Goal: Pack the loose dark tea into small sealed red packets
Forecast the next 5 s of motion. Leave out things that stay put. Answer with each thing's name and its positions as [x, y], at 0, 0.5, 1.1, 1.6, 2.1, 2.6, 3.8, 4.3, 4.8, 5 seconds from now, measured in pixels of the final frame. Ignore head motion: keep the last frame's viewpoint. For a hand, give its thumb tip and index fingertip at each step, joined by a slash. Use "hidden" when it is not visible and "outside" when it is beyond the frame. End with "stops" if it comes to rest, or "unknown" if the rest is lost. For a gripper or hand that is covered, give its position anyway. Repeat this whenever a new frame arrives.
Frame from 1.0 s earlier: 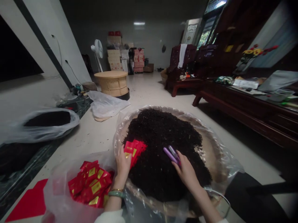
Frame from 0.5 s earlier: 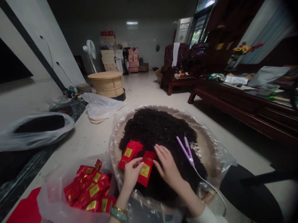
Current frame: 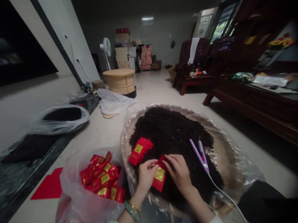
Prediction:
red packet with gold label: [160, 174] [158, 175] [165, 176] [166, 176] [166, 173] [155, 166] [179, 176] stops
stack of empty red packets: [140, 151] [140, 151] [140, 151] [140, 151] [140, 151] [140, 151] [141, 153] [144, 157] [142, 157] [145, 148]
left hand: [157, 166]/[158, 161] [158, 164]/[161, 164] [161, 167]/[163, 173] [162, 168]/[165, 168] [156, 175]/[165, 164] [153, 168]/[155, 156] [144, 149]/[143, 146] [148, 157]/[144, 146] [149, 158]/[147, 145] [148, 149]/[146, 142]
right hand: [165, 162]/[163, 157] [165, 165]/[165, 169] [160, 179]/[162, 186] unknown

